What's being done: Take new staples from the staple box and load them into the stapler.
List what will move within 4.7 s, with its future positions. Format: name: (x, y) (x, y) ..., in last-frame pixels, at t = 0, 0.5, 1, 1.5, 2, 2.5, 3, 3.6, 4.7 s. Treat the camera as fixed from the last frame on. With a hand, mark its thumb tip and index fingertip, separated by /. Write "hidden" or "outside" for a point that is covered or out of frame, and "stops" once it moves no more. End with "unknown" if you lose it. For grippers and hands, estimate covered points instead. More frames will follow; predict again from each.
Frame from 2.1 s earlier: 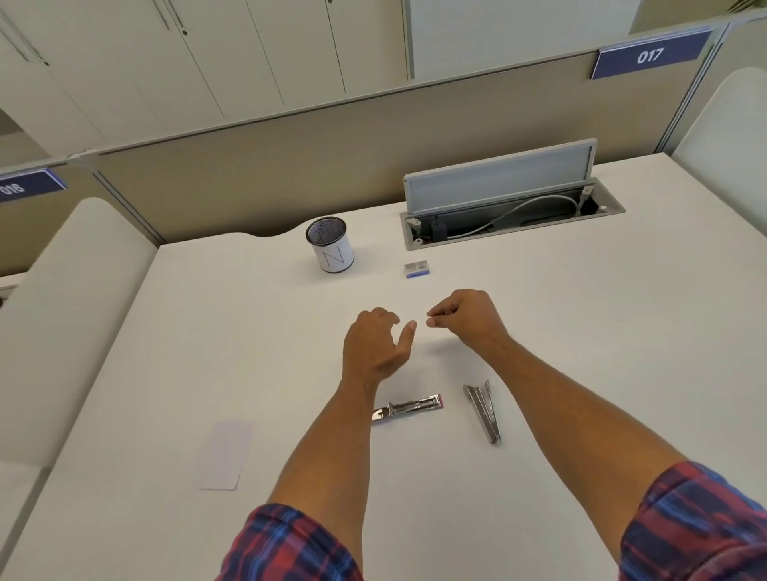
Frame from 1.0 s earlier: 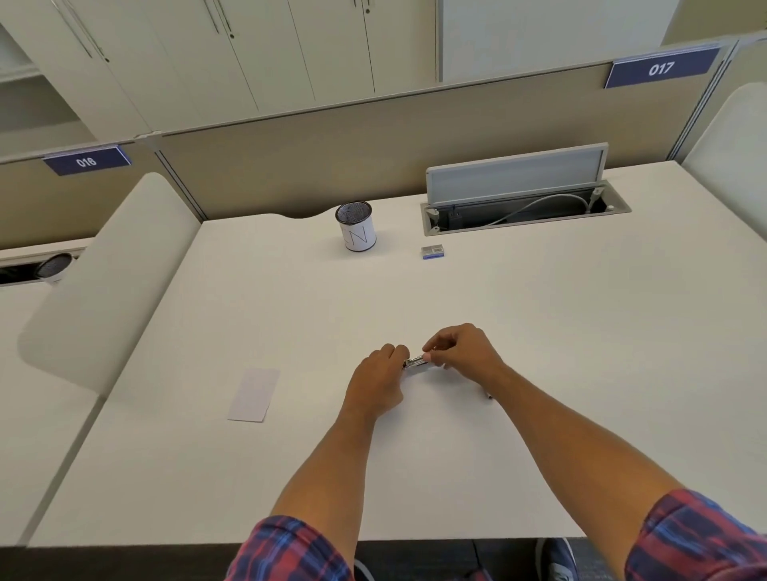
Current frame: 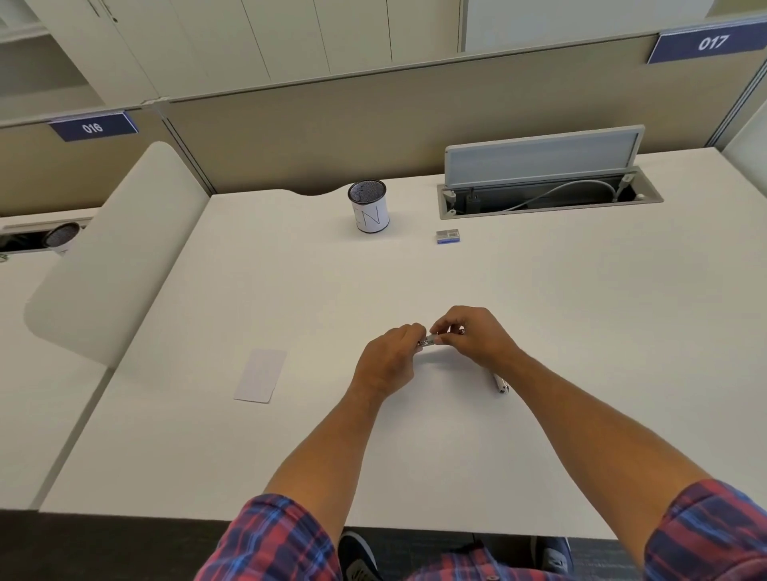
metal stapler with pink tip: (428, 341) (429, 339) (431, 335) (437, 326) (439, 327) (445, 320) (437, 323) (436, 342) (444, 345)
left hand: (407, 347)/(412, 343) (410, 345)/(413, 342) (411, 341)/(418, 337) (409, 339)/(422, 320) (395, 349)/(430, 324) (435, 329)/(415, 323) (432, 316)/(428, 318) (443, 340)/(448, 341) (290, 372)/(289, 365)
right hand: (436, 343)/(435, 336) (437, 345)/(428, 335) (448, 347)/(429, 338) (459, 341)/(452, 319) (463, 331)/(456, 322) (470, 319)/(466, 309) (453, 310)/(452, 310) (430, 314)/(437, 330) (417, 331)/(432, 335)

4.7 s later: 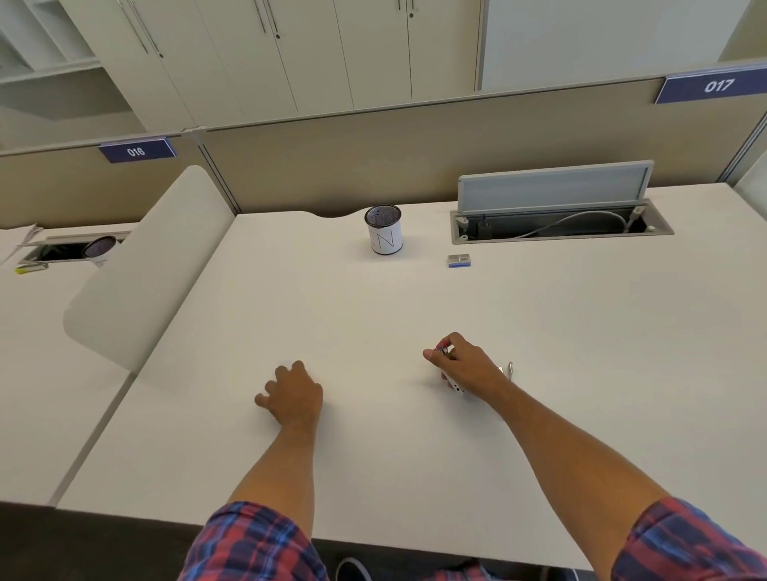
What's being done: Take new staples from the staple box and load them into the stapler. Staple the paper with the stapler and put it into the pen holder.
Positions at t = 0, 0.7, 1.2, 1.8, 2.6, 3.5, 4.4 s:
metal stapler with pink tip: (452, 365) (449, 372) (445, 345) (454, 343) (460, 357) (466, 376) (465, 351)
small white paper: hidden (310, 372) (396, 359) (426, 365) (428, 367) (432, 368) (436, 363)
left hand: (301, 385)/(300, 379) (310, 378)/(295, 374) (413, 361)/(387, 342) (413, 372)/(412, 370) (411, 349)/(423, 361) (421, 343)/(424, 355) (427, 373)/(431, 358)
right hand: (426, 350)/(440, 355) (424, 348)/(436, 356) (412, 346)/(423, 354) (441, 347)/(438, 343) (464, 360)/(448, 358) (475, 378)/(457, 374) (466, 359)/(451, 354)

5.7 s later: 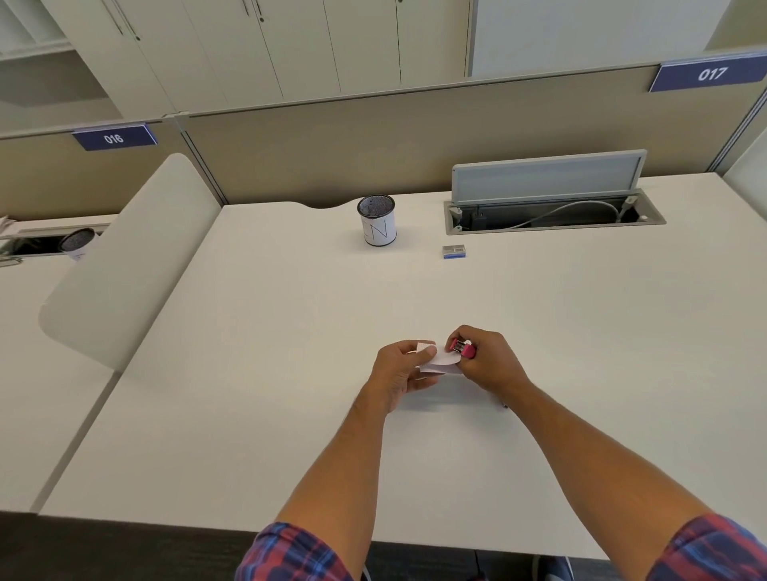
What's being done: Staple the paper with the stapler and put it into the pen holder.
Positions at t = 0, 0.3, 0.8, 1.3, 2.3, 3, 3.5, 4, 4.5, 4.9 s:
metal stapler with pink tip: (465, 351) (487, 339) (482, 337) (480, 330) (453, 342) (452, 349) (455, 349) (479, 338) stops
small white paper: (441, 361) (434, 348) (433, 338) (435, 334) (422, 314) (437, 326) (440, 326) (429, 327) (441, 336) (439, 338)
left hand: (436, 350)/(435, 348) (431, 353)/(425, 342) (435, 344)/(426, 335) (433, 342)/(427, 338) (423, 325)/(419, 326) (437, 329)/(433, 331) (439, 328)/(442, 330) (435, 353)/(444, 329) (416, 323)/(437, 341) (420, 328)/(423, 339)
right hand: (471, 357)/(451, 352) (458, 333)/(461, 336) (450, 338)/(462, 345) (452, 324)/(462, 337) (444, 324)/(433, 329) (441, 327)/(436, 340) (444, 326)/(438, 339) (452, 323)/(447, 332) (451, 330)/(466, 340) (448, 330)/(469, 345)

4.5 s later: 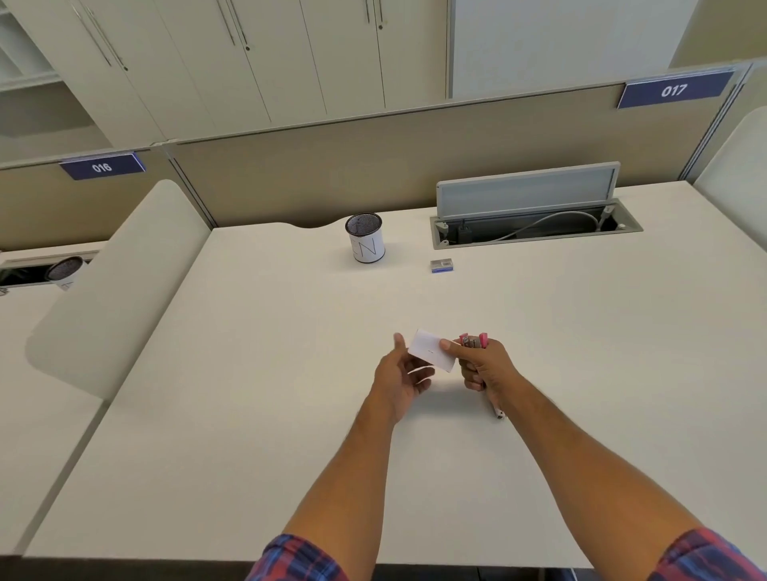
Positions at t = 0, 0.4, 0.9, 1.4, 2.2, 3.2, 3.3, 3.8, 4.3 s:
metal stapler with pink tip: (473, 347) (470, 345) (447, 310) (413, 231) (383, 215) (423, 337) (431, 353) (438, 391) (441, 401)
small white paper: (431, 350) (430, 352) (406, 307) (381, 233) (363, 223) stops
left hand: (407, 338)/(428, 354) (411, 343)/(414, 354) (390, 311)/(393, 315) (368, 245)/(364, 236) (364, 246)/(352, 225) (415, 324)/(420, 339) (418, 339)/(419, 355) (431, 368)/(425, 382) (437, 378)/(434, 378)
right hand: (441, 344)/(456, 352) (438, 344)/(459, 357) (420, 311)/(425, 318) (394, 234)/(399, 240) (367, 218)/(377, 226) (427, 317)/(434, 339) (433, 331)/(446, 348) (443, 368)/(451, 380) (452, 381)/(460, 388)

